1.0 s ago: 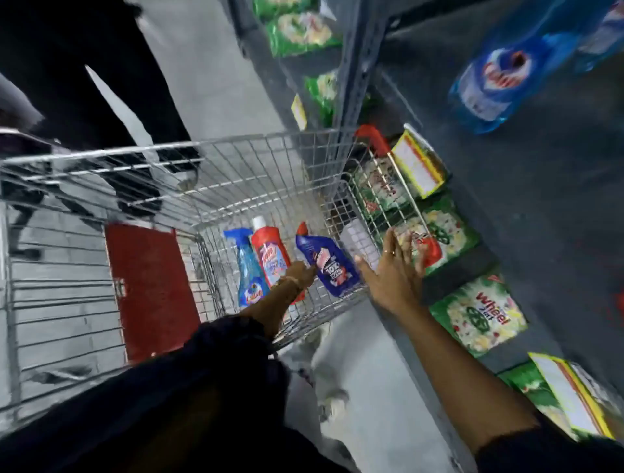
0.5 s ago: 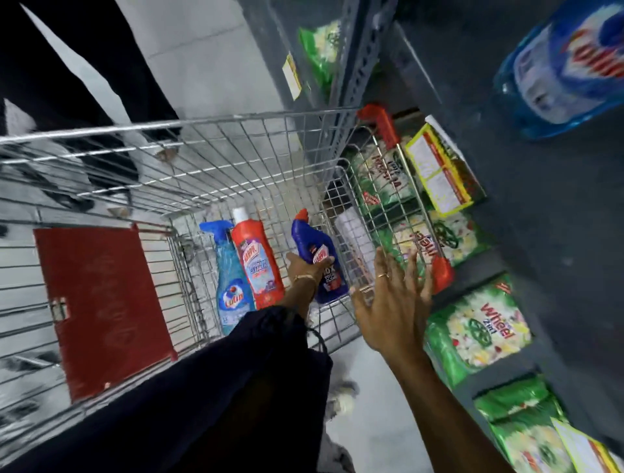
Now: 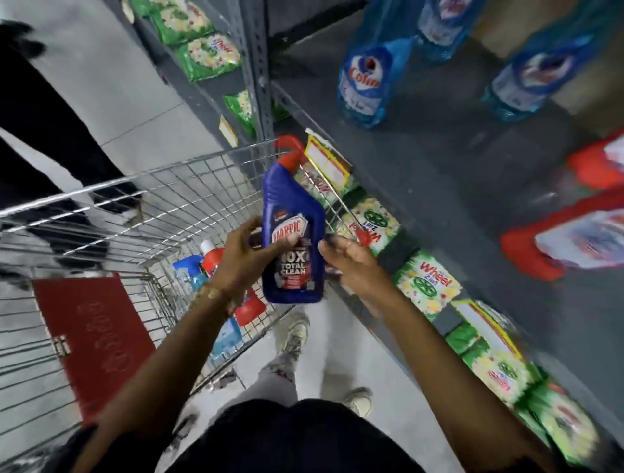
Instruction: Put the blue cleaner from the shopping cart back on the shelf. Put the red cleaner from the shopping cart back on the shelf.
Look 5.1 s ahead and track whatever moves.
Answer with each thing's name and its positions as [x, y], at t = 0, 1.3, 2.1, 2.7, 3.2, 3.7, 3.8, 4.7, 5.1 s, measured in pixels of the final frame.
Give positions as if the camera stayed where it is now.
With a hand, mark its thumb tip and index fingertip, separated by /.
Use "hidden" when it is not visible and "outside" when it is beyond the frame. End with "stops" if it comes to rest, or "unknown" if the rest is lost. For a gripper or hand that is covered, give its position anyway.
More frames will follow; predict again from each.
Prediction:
dark blue Harpic toilet cleaner bottle: [293, 237] outside hidden hidden hidden hidden hidden outside outside
red Harpic bathroom cleaner bottle: [226, 276] [226, 276] [226, 276] [228, 279] [250, 263] [355, 287] [403, 324] outside outside
left hand: [294, 239]/[284, 223] outside [305, 251]/[314, 252] [235, 279]/[218, 286] [258, 269]/[242, 262] [328, 298]/[333, 285] [377, 335]/[385, 325] outside outside
right hand: [315, 247]/[308, 241] outside [373, 310]/[363, 300] [262, 251]/[266, 251] [272, 251]/[276, 244] [377, 314]/[356, 303] [438, 365]/[409, 347] outside outside

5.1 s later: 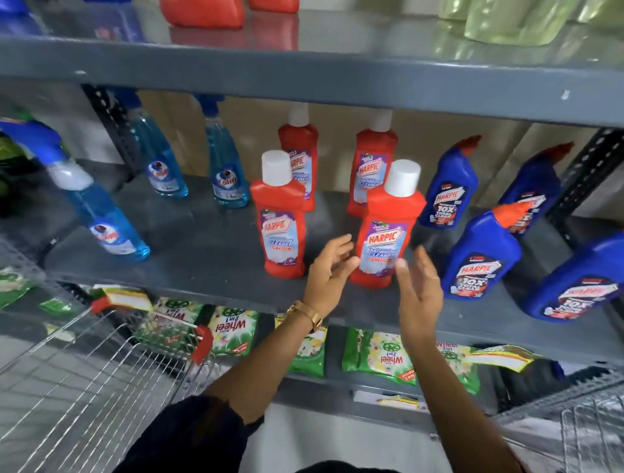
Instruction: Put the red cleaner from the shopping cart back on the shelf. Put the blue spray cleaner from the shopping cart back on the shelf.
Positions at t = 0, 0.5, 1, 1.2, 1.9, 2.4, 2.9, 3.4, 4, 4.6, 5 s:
blue Colin spray bottle: outside outside outside outside [36, 387] [174, 235] [194, 208] [197, 210] [190, 217] stops
left hand: [355, 260]/[349, 240] [101, 405]/[102, 400] outside outside [58, 425]/[56, 401] [166, 268]/[164, 245] [185, 237]/[179, 216] [230, 253]/[173, 226] [236, 265]/[167, 246] [307, 275]/[254, 238] [362, 321]/[335, 279]
right hand: [398, 264]/[411, 251] [133, 410]/[137, 414] [104, 466]/[112, 468] [99, 465]/[111, 467] [85, 403]/[82, 390] [195, 267]/[189, 248] [206, 239]/[219, 222] [252, 269]/[307, 246] [271, 278]/[311, 255] [342, 272]/[378, 264] [424, 277]/[503, 291]

